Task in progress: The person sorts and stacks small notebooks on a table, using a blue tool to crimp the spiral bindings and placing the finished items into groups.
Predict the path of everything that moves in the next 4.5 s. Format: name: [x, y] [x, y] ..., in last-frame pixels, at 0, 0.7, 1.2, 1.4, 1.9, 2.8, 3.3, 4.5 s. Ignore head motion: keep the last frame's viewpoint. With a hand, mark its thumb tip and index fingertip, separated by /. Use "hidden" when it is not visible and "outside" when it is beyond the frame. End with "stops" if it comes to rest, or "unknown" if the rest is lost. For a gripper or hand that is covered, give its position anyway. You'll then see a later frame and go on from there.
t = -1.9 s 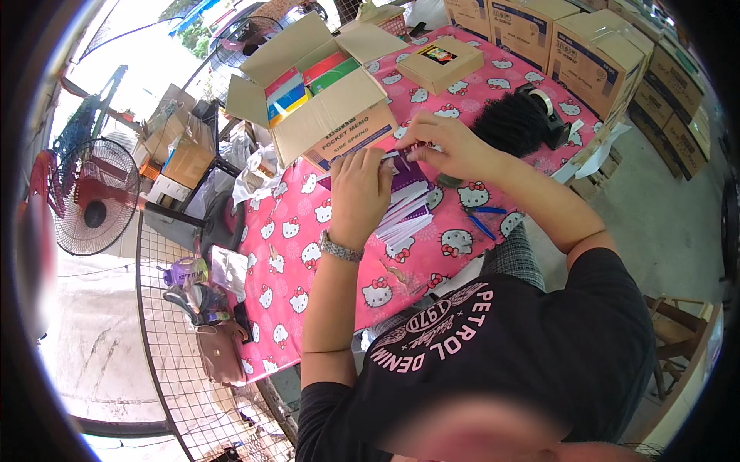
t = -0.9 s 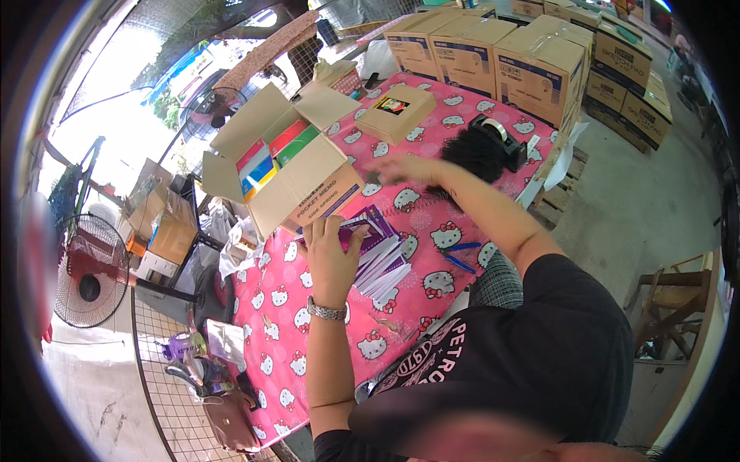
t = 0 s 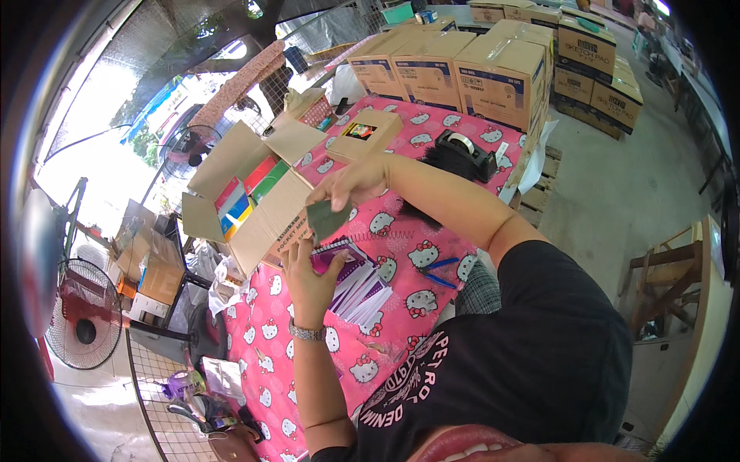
purple notebook: [326, 256] [325, 257] [325, 257] [320, 256] [313, 256] [304, 259] [262, 248] [321, 361]
dark green rubber pad: [327, 218] [306, 228] [300, 229] [318, 222] hidden hidden [393, 251] [393, 251]
black spiral coil: [368, 237] [324, 237] [315, 244] [311, 240] [298, 243] [288, 248] [263, 242] hidden
left hand: [343, 254]/[317, 244] [310, 257]/[296, 244] [309, 258]/[296, 253] [300, 260]/[292, 256] [297, 257]/[293, 256] [290, 266]/[282, 257] [272, 285]/[261, 270] [332, 270]/[329, 259]
right hand: [332, 214]/[301, 225] [319, 217]/[299, 225] [308, 224]/[297, 235] [328, 219]/[326, 220] [314, 246]/[299, 217] [288, 260]/[290, 251] [276, 287]/[279, 283] [416, 156]/[410, 152]

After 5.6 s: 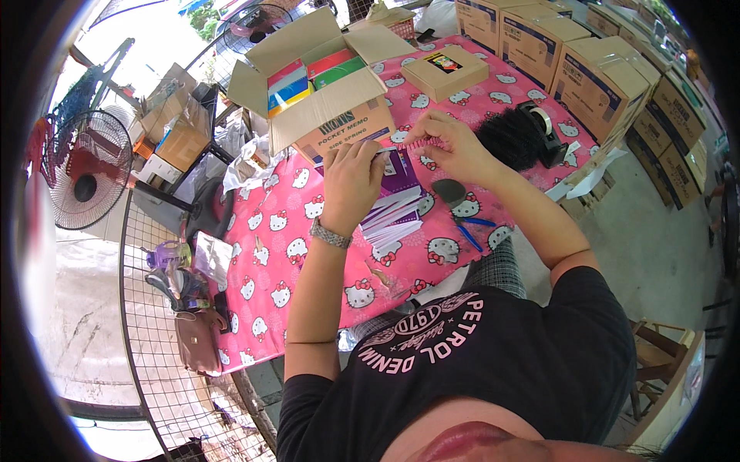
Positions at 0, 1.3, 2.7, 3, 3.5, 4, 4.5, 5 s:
purple notebook: [361, 169] [366, 167] [369, 160] [362, 157] [363, 157] [363, 158] [355, 154] [358, 170]
dark green rubber pad: [449, 191] [445, 194] [444, 186] [449, 185] [449, 185] [449, 185] [449, 185] [415, 146]
blue-handled pliers: [469, 229] [469, 229] [469, 229] [467, 233] [413, 163] [411, 161] [469, 216] [463, 234]
black spiral coil: [430, 143] [447, 171] [445, 146] [436, 123] [430, 118] [429, 119] [428, 136] [427, 153]
left hand: [386, 155]/[377, 150] [395, 169]/[384, 156] [395, 154]/[381, 141] [391, 143]/[380, 133] [387, 142]/[377, 137] [386, 145]/[378, 136] [375, 146]/[362, 139] [373, 167]/[356, 156]
right hand: [421, 152]/[409, 140] [448, 199]/[441, 190] [440, 199]/[441, 173] [467, 246]/[472, 219] [415, 177]/[421, 135] [417, 173]/[421, 139] [458, 229]/[465, 208] [418, 159]/[414, 148]

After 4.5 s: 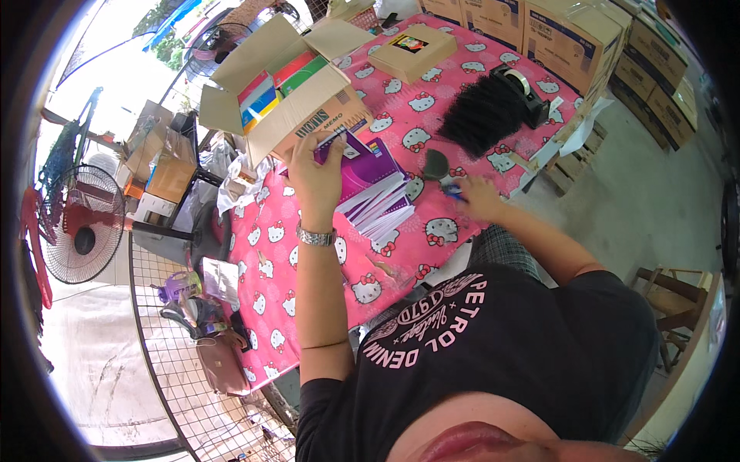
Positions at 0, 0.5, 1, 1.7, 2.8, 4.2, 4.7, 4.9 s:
purple notebook: [327, 155] [333, 170] [342, 166] [343, 167] [345, 168] [349, 168] [341, 153] [341, 153]
dark green rubber pad: [435, 164] [390, 133] [361, 103] [348, 123] [338, 137] [326, 145] [418, 165] [415, 166]
blue-handled pliers: [456, 193] [454, 214] stops
black spiral coil: [398, 120] [400, 138] [372, 139] [347, 140] [344, 148] [344, 149] [329, 139] [330, 138]
left hand: [346, 142]/[332, 138] [349, 164]/[330, 156] [358, 157]/[336, 153] [334, 164]/[320, 159] [342, 164]/[325, 160] [330, 165]/[312, 164] [320, 161]/[315, 162] [315, 161]/[314, 165]
right hand: [451, 207]/[455, 185] [396, 145]/[391, 135] [362, 107]/[342, 122] [346, 120]/[330, 124] [333, 127]/[323, 133] [315, 153]/[311, 151] [418, 173]/[417, 150] [406, 126]/[415, 102]

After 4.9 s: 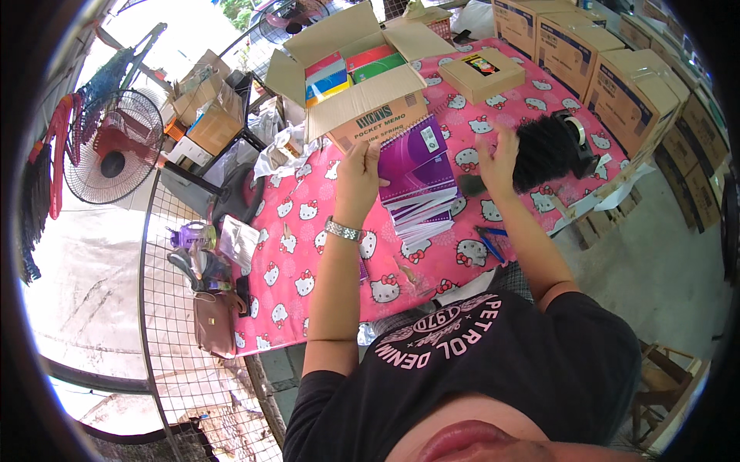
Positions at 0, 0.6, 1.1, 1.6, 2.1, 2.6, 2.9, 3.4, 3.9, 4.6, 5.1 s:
purple notebook: [409, 149] [403, 156] [408, 155] [409, 160] [407, 154] [349, 151] [342, 258] [343, 248] stops
purple notebook: [421, 177] [421, 177] [421, 177] [421, 177] [421, 177] [421, 177] [421, 177] [421, 177] [430, 165] [411, 155] [414, 158]
black spiral coil: [402, 132] [392, 139] [396, 139] [396, 143] [392, 140] [341, 137] hidden hidden hidden hidden hidden
black spiral coil: hidden hidden hidden hidden hidden hidden hidden hidden [487, 149] [472, 143] [470, 145]
left hand: [382, 148]/[379, 152] [387, 147]/[378, 158] [389, 148]/[384, 159] [391, 159]/[383, 164] [384, 154]/[380, 142] [332, 171]/[328, 157] [325, 268]/[322, 269] [359, 215]/[351, 206] [417, 180]/[423, 169] [430, 152]/[423, 141] [437, 150]/[433, 146]
right hand: [472, 143]/[486, 123] [386, 142]/[389, 134] [390, 139]/[393, 132] [391, 146]/[394, 140] [392, 147]/[396, 140] [369, 161]/[367, 160] [523, 132]/[525, 124] [541, 134]/[539, 130] [486, 152]/[475, 141] [462, 151]/[446, 136] [456, 146]/[448, 140]

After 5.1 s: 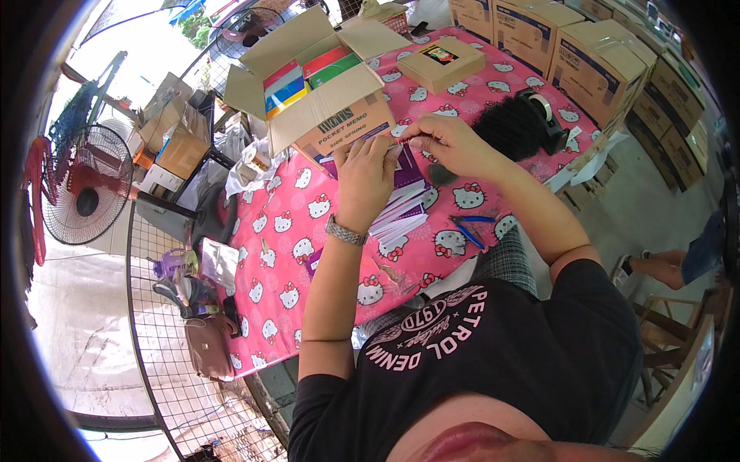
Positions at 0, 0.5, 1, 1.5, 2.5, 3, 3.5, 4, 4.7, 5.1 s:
purple notebook: [368, 162] [368, 161] [367, 161] [370, 169] [369, 161] [371, 167] [369, 170] [367, 172] [350, 172] [349, 167]
dark green rubber pad: [442, 174] [442, 174] [442, 174] [442, 174] [405, 120] [391, 130] [375, 119] [361, 133] [406, 157] [432, 172]
black spiral coil: [428, 139] [429, 141] [427, 141] [443, 155] [408, 140] [403, 138] [387, 147] [367, 149] [356, 146] [349, 147]
left hand: [395, 148]/[391, 145] [398, 153]/[395, 142] [396, 154]/[391, 139] [396, 157]/[389, 152] [389, 158]/[370, 141] [371, 158]/[354, 150] [367, 161]/[352, 148] [354, 161]/[341, 150] stops
right hand: [413, 142]/[405, 136] [411, 154]/[407, 140] [415, 157]/[409, 141] [422, 126]/[423, 131] [400, 121]/[390, 127] [387, 134]/[385, 135] [369, 103]/[352, 118] [352, 128]/[345, 134] [368, 148]/[358, 121] [357, 146]/[354, 136]

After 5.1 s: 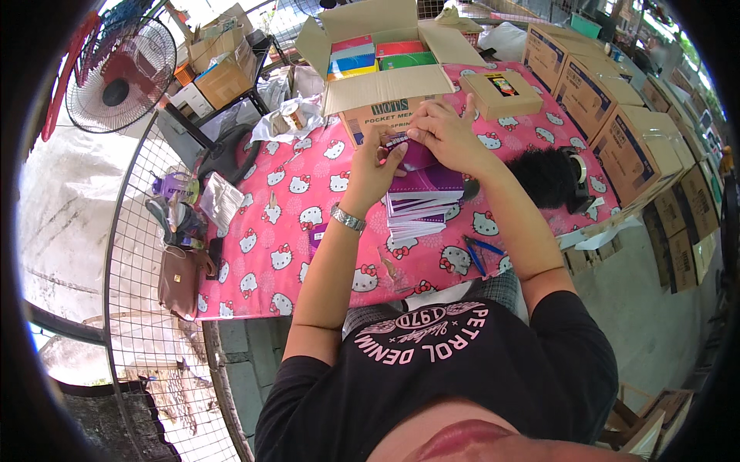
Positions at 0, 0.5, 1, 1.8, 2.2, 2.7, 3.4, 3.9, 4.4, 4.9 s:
purple notebook: [416, 151] [414, 155] [409, 154] [407, 151] [381, 117] [328, 244] [329, 234] stops
purple notebook: [432, 179] [432, 179] [432, 179] [432, 179] [432, 179] [432, 179] [437, 170] [440, 161] [436, 159] [451, 160]
black spiral coil: [405, 135] [404, 140] [397, 140] [395, 137] [390, 104] hidden hidden hidden hidden hidden
black spiral coil: hidden hidden hidden hidden hidden hidden hidden [482, 157] [472, 159] [489, 172]
left hand: [402, 145]/[396, 138] [402, 150]/[392, 152] [395, 150]/[394, 138] [388, 148]/[386, 142] [377, 153]/[378, 142] [329, 229]/[329, 225] [418, 195]/[425, 186] [431, 161]/[426, 150] [443, 165]/[438, 150] [445, 170]/[440, 163]
right hand: [412, 138]/[413, 127] [408, 142]/[410, 136] [403, 134]/[406, 133] [401, 133]/[402, 127] [383, 152]/[384, 151] [531, 165]/[542, 158] [517, 136]/[512, 130] [466, 159]/[459, 146] [460, 170]/[455, 148] [464, 146]/[465, 145]

